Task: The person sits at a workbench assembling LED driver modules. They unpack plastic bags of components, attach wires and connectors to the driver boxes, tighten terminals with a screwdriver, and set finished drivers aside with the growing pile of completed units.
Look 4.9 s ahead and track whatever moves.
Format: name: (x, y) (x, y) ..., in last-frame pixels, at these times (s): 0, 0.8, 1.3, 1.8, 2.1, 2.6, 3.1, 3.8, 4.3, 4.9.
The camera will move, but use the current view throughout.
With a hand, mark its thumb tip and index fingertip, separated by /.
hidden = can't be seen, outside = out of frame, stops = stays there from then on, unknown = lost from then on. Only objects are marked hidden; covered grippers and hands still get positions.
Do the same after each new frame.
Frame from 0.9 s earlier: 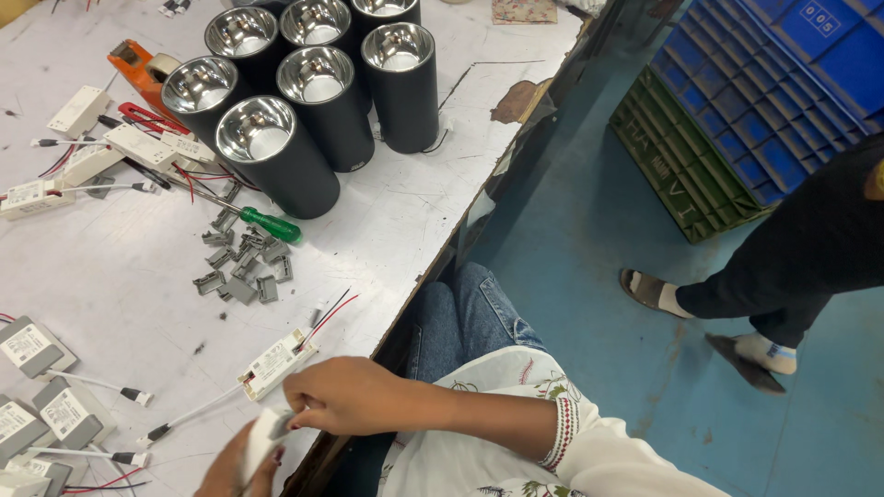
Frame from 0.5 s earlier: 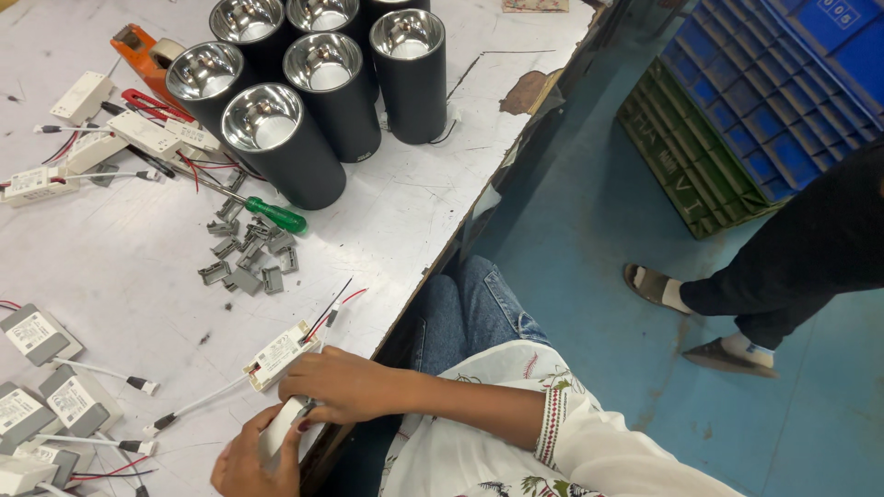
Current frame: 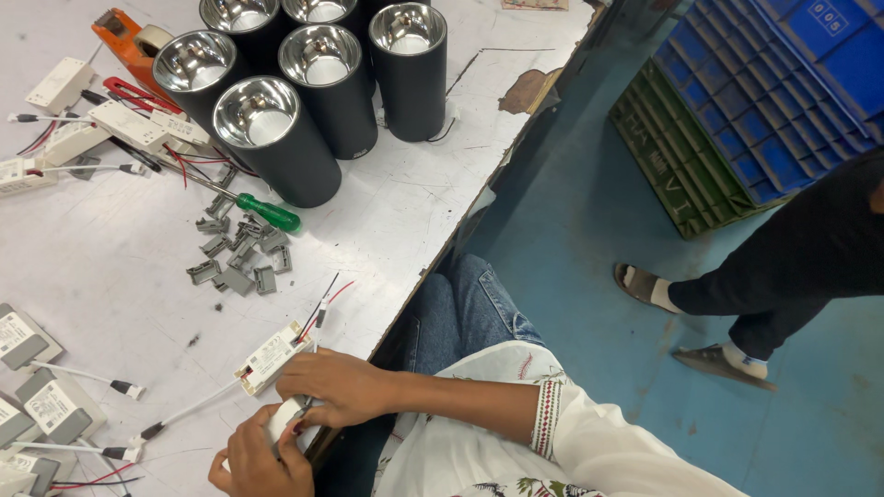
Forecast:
white LED driver with grey end and wires: (286, 420) (209, 452) (290, 366) (342, 333) (339, 334) (329, 343) (324, 348) (313, 350) (321, 344) (322, 343)
small grey plastic end cap: hidden hidden hidden hidden hidden hidden (268, 263) (285, 353) (295, 361) (294, 369)
left hand: (291, 423)/(273, 411) (168, 465)/(167, 438) (285, 410)/(253, 383) (312, 376)/(304, 365) (307, 371)/(302, 366) (298, 382)/(297, 375) (289, 389)/(286, 384) stops
right hand: (308, 428)/(289, 402) (271, 470)/(251, 404) (302, 395)/(297, 355) (359, 320)/(385, 332) (337, 271)/(348, 268) (299, 256)/(283, 232) (274, 284)/(254, 250) (292, 379)/(260, 348) (301, 381)/(278, 351) (298, 395)/(274, 358)

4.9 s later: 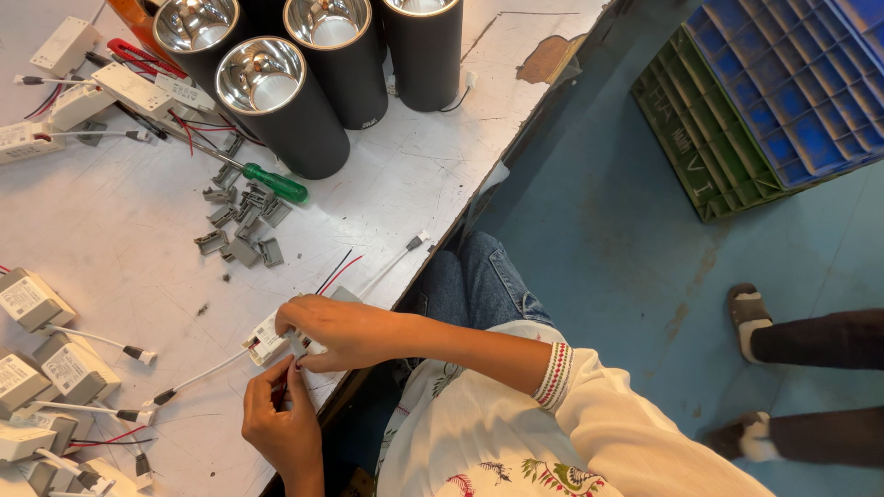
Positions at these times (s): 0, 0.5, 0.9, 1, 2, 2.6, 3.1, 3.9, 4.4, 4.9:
white LED driver with grey end and wires: (327, 319) (327, 322) (325, 321) (326, 322) (346, 321) (337, 325) stops
small grey plastic end cap: (300, 344) (307, 355) (303, 352) (304, 353) (326, 344) hidden hidden (319, 333) stops
left hand: (295, 365)/(291, 362) (295, 365)/(291, 360) (297, 363)/(293, 359) (299, 365)/(296, 361) (319, 356)/(310, 354) (304, 369)/(298, 365) (305, 376)/(292, 368) (325, 343)/(296, 329) (337, 345)/(310, 330) (336, 345)/(309, 336)
right hand: (303, 369)/(279, 332) (321, 370)/(295, 348) (321, 360)/(294, 339) (323, 362)/(294, 343) (347, 357)/(311, 339) (325, 364)/(319, 358) (312, 377)/(307, 370) (342, 341)/(314, 329) (334, 354)/(308, 319) (337, 352)/(318, 326)

